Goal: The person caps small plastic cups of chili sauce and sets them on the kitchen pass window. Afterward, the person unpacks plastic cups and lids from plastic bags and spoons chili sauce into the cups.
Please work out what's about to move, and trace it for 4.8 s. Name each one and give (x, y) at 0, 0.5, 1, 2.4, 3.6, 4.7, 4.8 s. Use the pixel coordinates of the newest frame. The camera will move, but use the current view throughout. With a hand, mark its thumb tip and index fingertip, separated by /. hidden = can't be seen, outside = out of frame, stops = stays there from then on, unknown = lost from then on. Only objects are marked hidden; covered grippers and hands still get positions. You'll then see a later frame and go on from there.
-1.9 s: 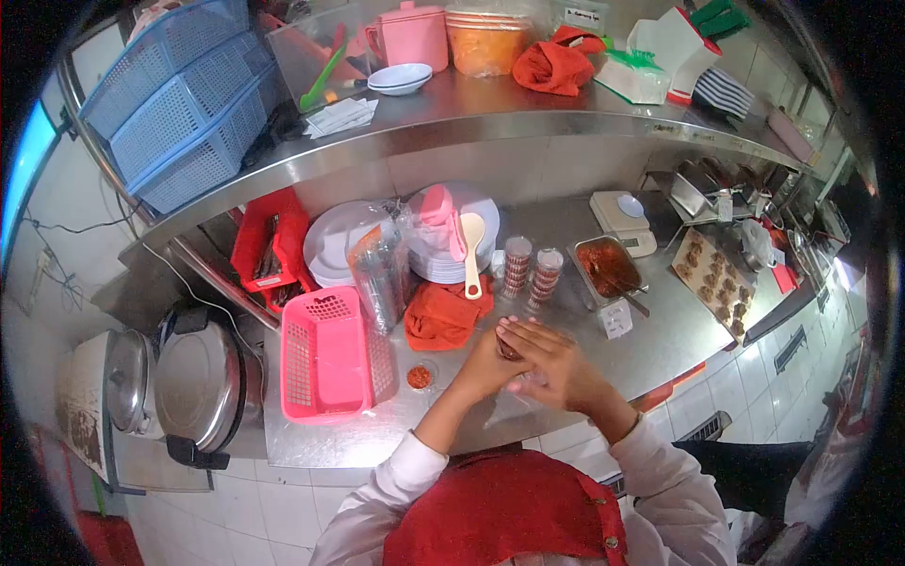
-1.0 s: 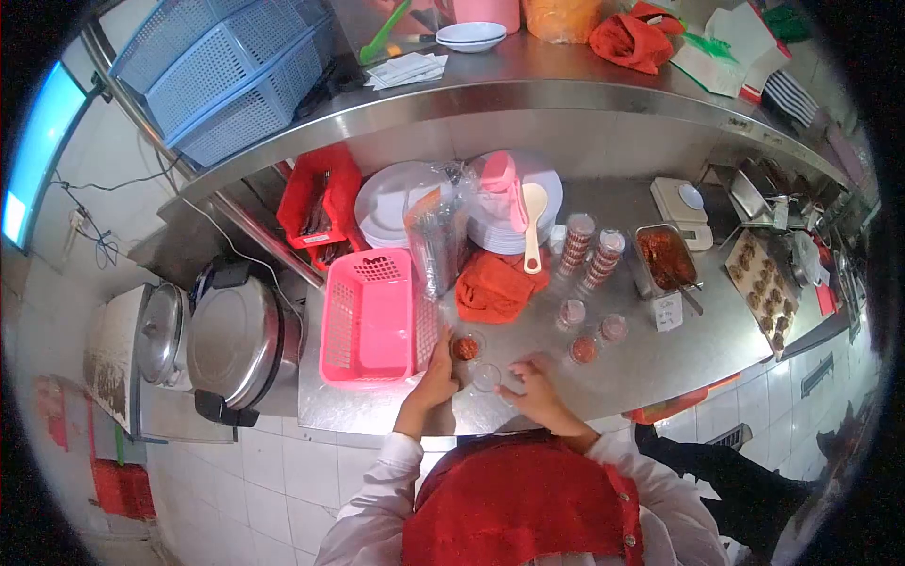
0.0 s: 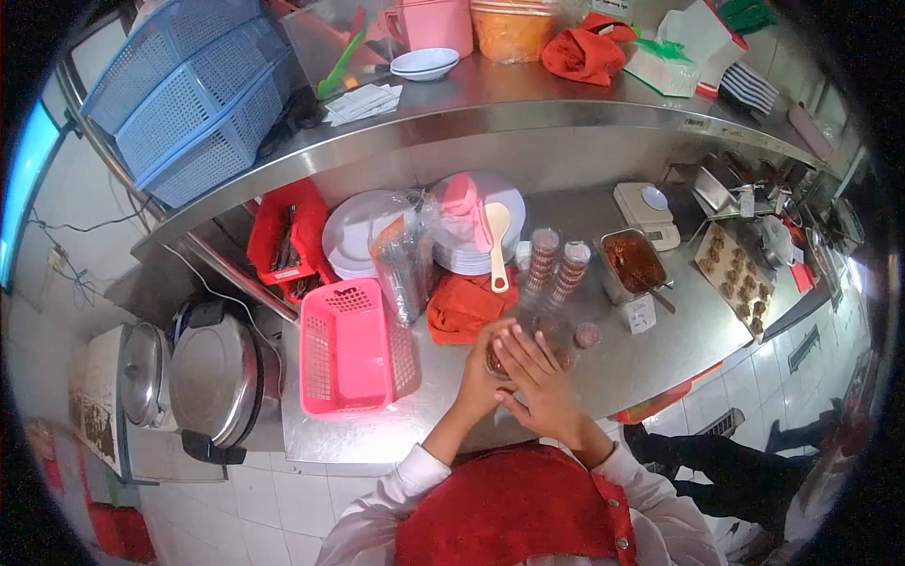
small chili sauce cup: (563, 361) (563, 361) (563, 361) (563, 361) (546, 361) (402, 510) outside
small chili sauce cup: (498, 359) (520, 356) (537, 353) (556, 315) hidden hidden hidden
clear plastic lid: (502, 355) (522, 353) (538, 350) (551, 315) hidden hidden hidden
short stack of sauce cups: (546, 327) (546, 327) (546, 327) (546, 327) (546, 318) (458, 430) (428, 486)
left hand: (530, 375)/(509, 322) (548, 365)/(489, 294) (559, 356)/(500, 295) (563, 334)/(545, 297) (563, 371)/(538, 343) (432, 494)/(369, 495) outside
right hand: (496, 395)/(505, 337) (503, 410)/(517, 338) (513, 403)/(535, 335) (571, 328)/(580, 294) (550, 336)/(551, 298) (467, 449)/(446, 417) (438, 503)/(403, 482)

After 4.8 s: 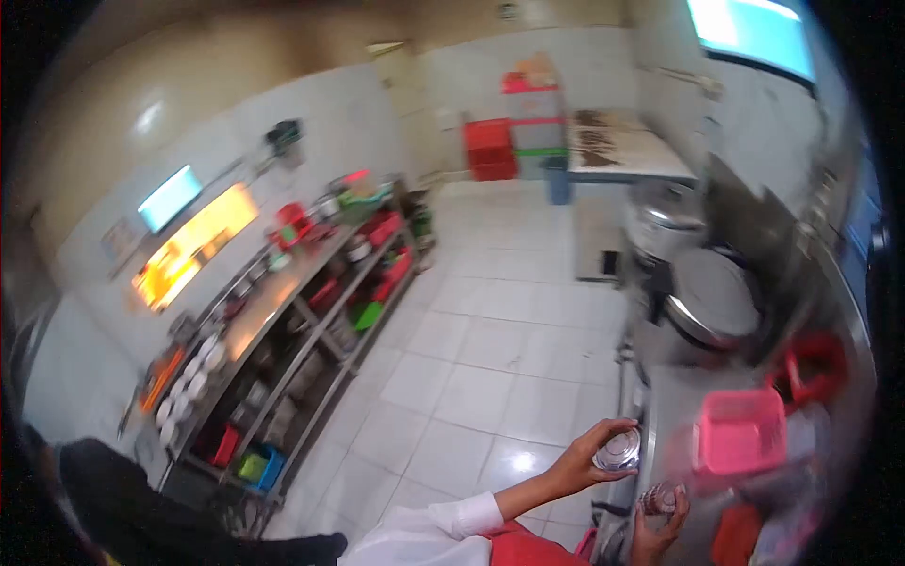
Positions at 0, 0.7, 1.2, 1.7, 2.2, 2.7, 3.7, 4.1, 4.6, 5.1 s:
small chili sauce cup: (617, 450) (249, 345) (189, 346) (168, 345) (163, 342) (164, 311) (160, 285) stops
short stack of sauce cups: (659, 501) (338, 335) (243, 276) (186, 274) (166, 292) stops
left hand: (629, 474)/(632, 422) (266, 346)/(245, 335) (202, 342)/(185, 342) (177, 342)/(163, 345) (168, 339)/(158, 346) (174, 309)/(160, 308) (173, 342)/(164, 346) (175, 353)/(166, 354) (228, 382)/(226, 385) (414, 457)/(429, 456)
right hand: (644, 506)/(685, 485) (328, 342)/(329, 318) (240, 281)/(234, 265) (186, 278)/(181, 264) (166, 296)/(161, 285) (169, 298)/(160, 291) (160, 289)/(156, 282) (158, 276)/(157, 266) (186, 352)/(175, 351) (261, 450)/(230, 475)

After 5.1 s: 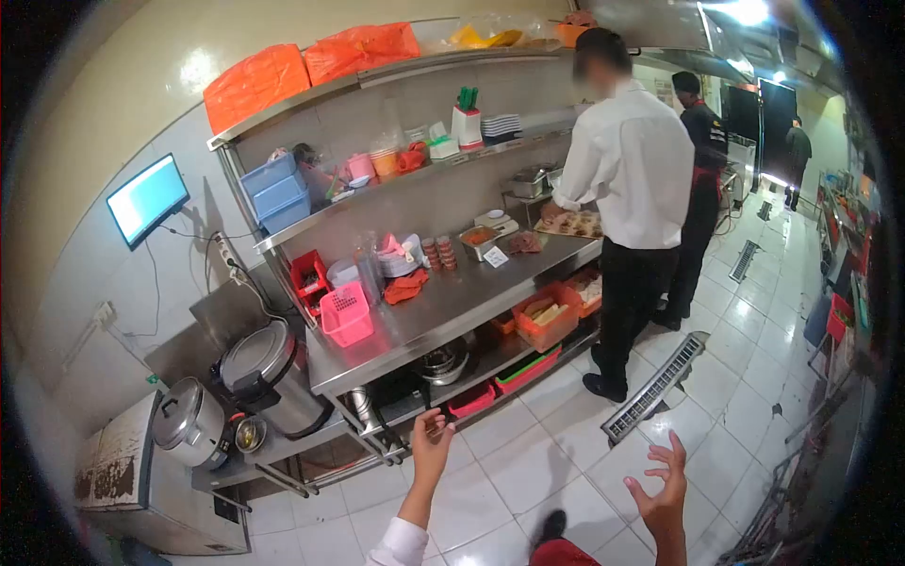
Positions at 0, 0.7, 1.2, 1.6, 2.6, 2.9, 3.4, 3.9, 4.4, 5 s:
tall stack of sauce cups: (431, 255) (431, 255) (433, 257) (432, 260) (554, 327) (658, 424) hidden hidden hidden hidden
tall stack of sauce cups: (447, 253) (447, 253) (446, 251) (452, 263) (561, 365) (637, 502) hidden hidden hidden hidden
left hand: (451, 425)/(439, 414) (436, 271)/(422, 265) (443, 268)/(434, 261) (442, 272)/(436, 265) (548, 356)/(556, 344) (634, 450)/(646, 442) unknown
right hand: (625, 485)/(672, 432) (450, 266)/(461, 243) (443, 262)/(451, 252) (448, 273)/(459, 262) (543, 373)/(575, 365) (610, 491)/(647, 503) unknown

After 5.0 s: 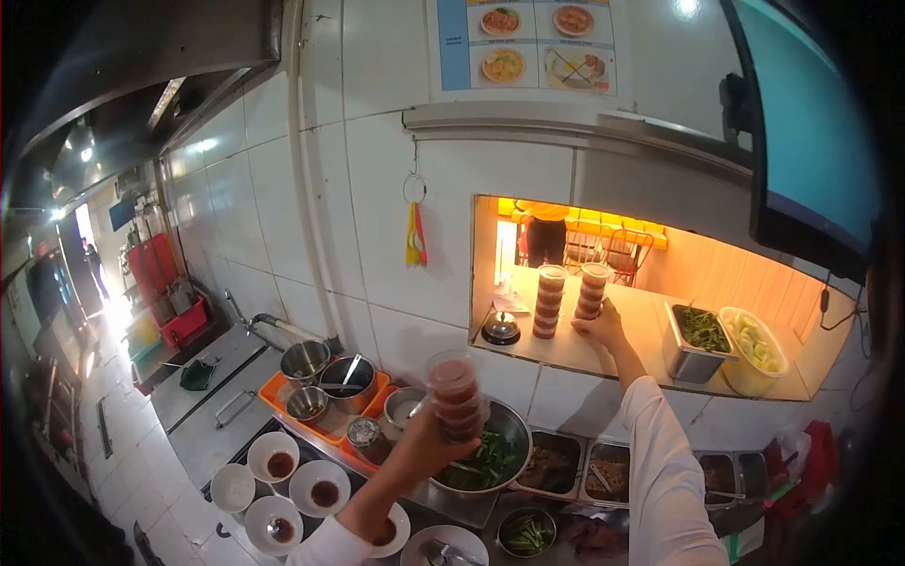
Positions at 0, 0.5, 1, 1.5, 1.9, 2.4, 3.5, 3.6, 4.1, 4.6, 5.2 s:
tall stack of sauce cups: (457, 399) (518, 331) (543, 313) (542, 311) (547, 328) hidden hidden hidden hidden hidden hidden
tall stack of sauce cups: (591, 293) (570, 295) (570, 295) (570, 295) (570, 295) hidden hidden hidden hidden hidden hidden
left hand: (479, 440)/(468, 406) (534, 371)/(519, 324) (550, 350)/(533, 324) (553, 346)/(522, 315) (553, 384)/(518, 344) unknown
right hand: (572, 323)/(592, 301) (562, 329)/(588, 291) (587, 347)/(611, 312) (585, 348)/(609, 313) (607, 373)/(634, 347) unknown

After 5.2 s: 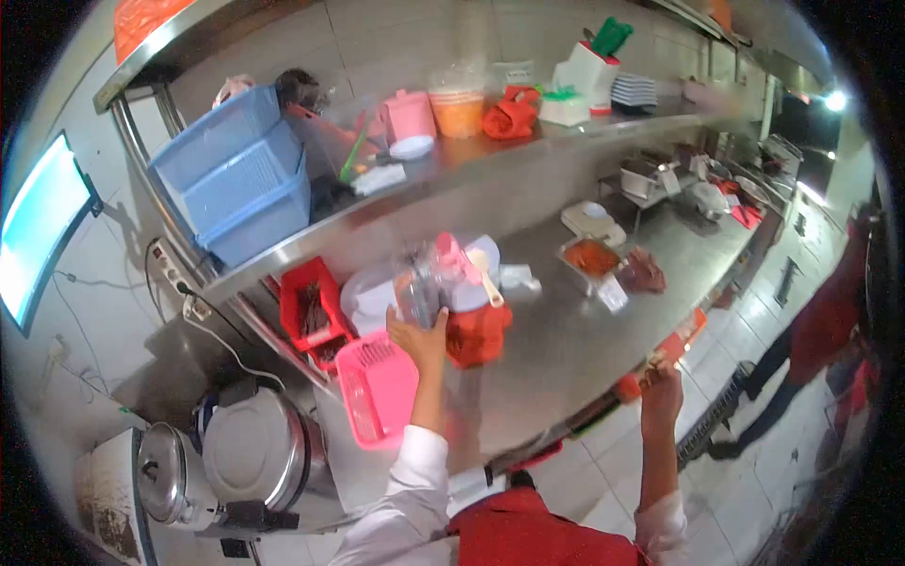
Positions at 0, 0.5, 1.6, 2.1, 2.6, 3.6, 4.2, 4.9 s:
plastic bag of cups: (419, 294) (475, 284) (561, 359) (561, 353) (554, 311) (471, 280) stops
stack of empty clear cups: hidden hidden hidden (591, 326) (592, 275) (576, 266) (545, 289) (560, 281)
left hand: (438, 312)/(398, 311) (468, 292)/(426, 264) (567, 364)/(547, 347) (566, 366)/(547, 347) (547, 348)/(523, 323) (506, 317)/(495, 323) (553, 288)/(535, 279) (577, 292)/(552, 266)
right hand: (668, 363)/(660, 367) (549, 236)/(539, 222) (581, 345)/(568, 330) (589, 345)/(575, 326) (585, 296)/(575, 274) (563, 287)/(566, 247) (568, 293)/(561, 281) (581, 277)/(578, 277)

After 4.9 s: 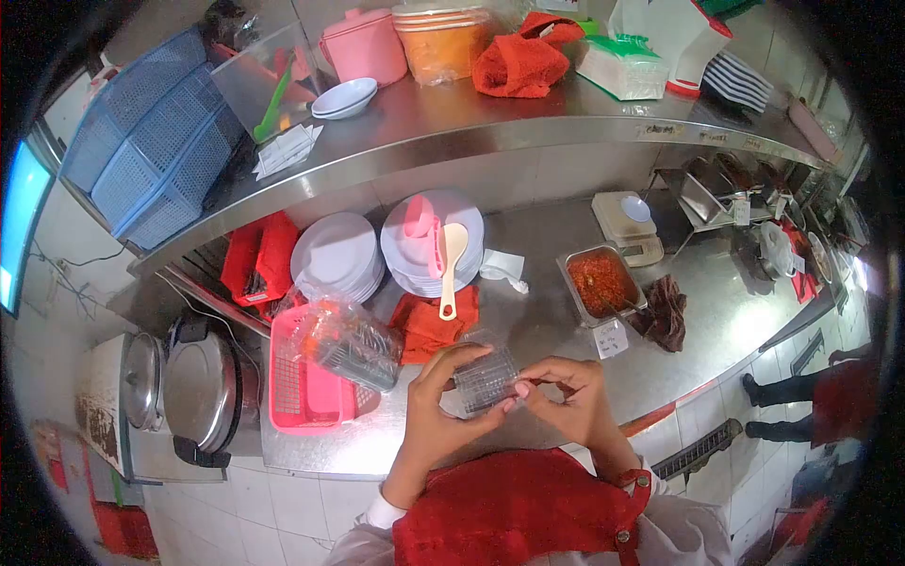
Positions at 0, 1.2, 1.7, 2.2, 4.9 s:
stack of empty clear cups: (485, 381) (490, 369) (495, 370) (497, 365) hidden

